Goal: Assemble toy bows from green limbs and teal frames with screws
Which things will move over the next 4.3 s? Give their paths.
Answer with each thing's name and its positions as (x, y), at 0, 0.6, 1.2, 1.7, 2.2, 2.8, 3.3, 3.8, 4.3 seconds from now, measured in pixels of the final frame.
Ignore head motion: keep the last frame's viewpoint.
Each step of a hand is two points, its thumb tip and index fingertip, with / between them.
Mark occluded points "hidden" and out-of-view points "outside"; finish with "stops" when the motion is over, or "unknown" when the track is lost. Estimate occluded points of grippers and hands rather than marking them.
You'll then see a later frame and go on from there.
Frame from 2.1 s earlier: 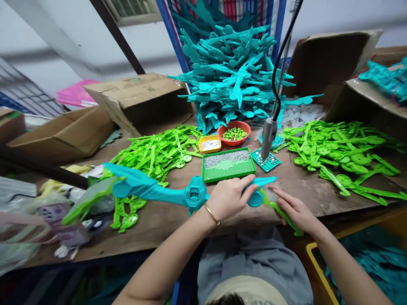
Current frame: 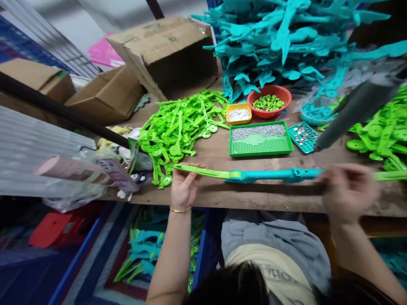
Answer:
assembled teal and green toy bow: (294, 175) (300, 180) (299, 179) (283, 176) (245, 179) (157, 207) (159, 201) (183, 191) (187, 194)
left hand: (197, 173)/(188, 166) (207, 184)/(203, 177) (218, 186)/(214, 181) (213, 184)/(209, 175) (228, 197)/(218, 177) (156, 214)/(146, 205) (157, 207)/(148, 197) (181, 195)/(175, 185) (190, 196)/(180, 185)
right hand: (298, 176)/(293, 170) (216, 183)/(218, 184) (221, 183)/(221, 184) (243, 184)/(239, 172) (285, 181)/(291, 169) (239, 105)/(239, 104) (233, 115)/(236, 117) (205, 138)/(209, 138) (202, 169)/(203, 167)

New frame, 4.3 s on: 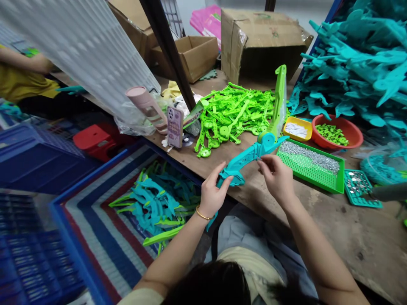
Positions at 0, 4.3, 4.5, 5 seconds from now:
assembled teal and green toy bow: (231, 175) hidden hidden (146, 209)
right hand: (259, 162)/(258, 160) outside outside outside

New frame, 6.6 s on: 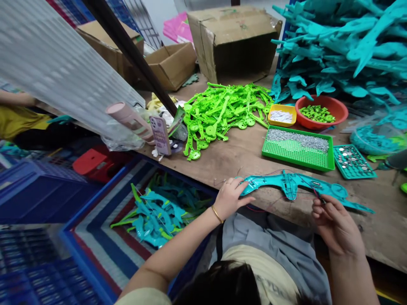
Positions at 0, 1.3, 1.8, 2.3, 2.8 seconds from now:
teal bow frame half: (289, 184) (285, 184) (279, 181) (285, 181) (285, 181)
left hand: (254, 200)/(249, 185) (242, 186)/(242, 183) (242, 179)/(240, 176) (288, 149)/(283, 151) (289, 147)/(293, 154)

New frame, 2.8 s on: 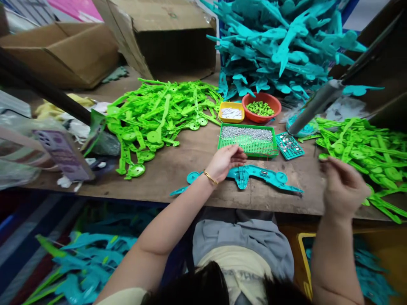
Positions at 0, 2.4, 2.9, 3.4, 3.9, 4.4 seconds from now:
thin red wire with LED strip: hidden hidden (246, 167) (242, 180) (231, 175) (234, 172)
left hand: (239, 145)/(243, 151) (265, 137)/(265, 135) (243, 161)/(240, 162) (242, 176)/(240, 181) (224, 177)/(230, 172) (230, 178)/(234, 177)
right hand: (320, 167)/(323, 158) (325, 157)/(326, 156) (249, 171)/(248, 161) (241, 183)/(242, 185) (255, 176)/(255, 176) (258, 174)/(260, 178)

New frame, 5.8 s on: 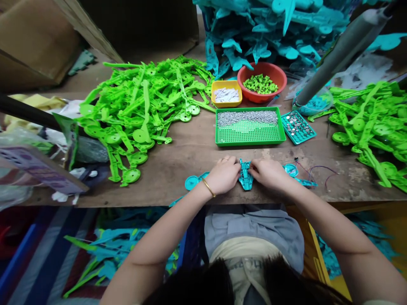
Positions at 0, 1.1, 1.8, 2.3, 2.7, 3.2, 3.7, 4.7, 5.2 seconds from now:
teal bow frame half: (245, 174) (246, 168) (255, 171) (264, 173) (265, 169) (267, 166) (266, 166) (274, 170) (268, 176)
thin red wire with LED strip: hidden (215, 165) (197, 173) (204, 174) (203, 169) (217, 164) (222, 169) (195, 163) (213, 173)
left hand: (239, 172)/(238, 173) (196, 162)/(200, 164) (183, 175)/(185, 175) (194, 175)/(195, 175) (185, 169)/(188, 171) (200, 174)/(202, 174) (204, 179)/(206, 177) (171, 170)/(174, 169) (195, 167)/(195, 166)
right hand: (251, 169)/(253, 170) (286, 172)/(293, 159) (297, 171)/(294, 166) (300, 167)/(297, 165) (298, 163)/(289, 156) (307, 162)/(304, 155) (299, 171)/(296, 158) (312, 159)/(303, 154) (224, 179)/(219, 178)

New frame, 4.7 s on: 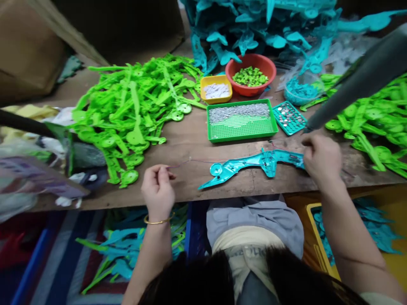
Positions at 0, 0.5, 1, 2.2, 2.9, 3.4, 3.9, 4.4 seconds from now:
teal bow frame half: (268, 162) (257, 167) (267, 163) (276, 161) (272, 158) (268, 160) stops
green bow limb half: hidden hidden (120, 126) (203, 162) (197, 169) (197, 172) (198, 173) (194, 171)
thin red wire with LED strip: (188, 160) (205, 168) (231, 156) (239, 155) (233, 156) (199, 170) (197, 172) (193, 170)
left hand: (164, 168)/(168, 168) (187, 164)/(187, 163) (145, 137)/(107, 113) (230, 176)/(231, 163) (224, 177)/(220, 166) (190, 177)/(193, 174) (183, 168)/(187, 168) (186, 167)/(189, 167)
right hand: (303, 148)/(294, 144) (215, 174)/(210, 172) (236, 157)/(233, 152) (243, 157)/(239, 153) (238, 158)/(234, 154) (205, 168)/(201, 169) (206, 174)/(205, 177) (199, 176)/(196, 175)

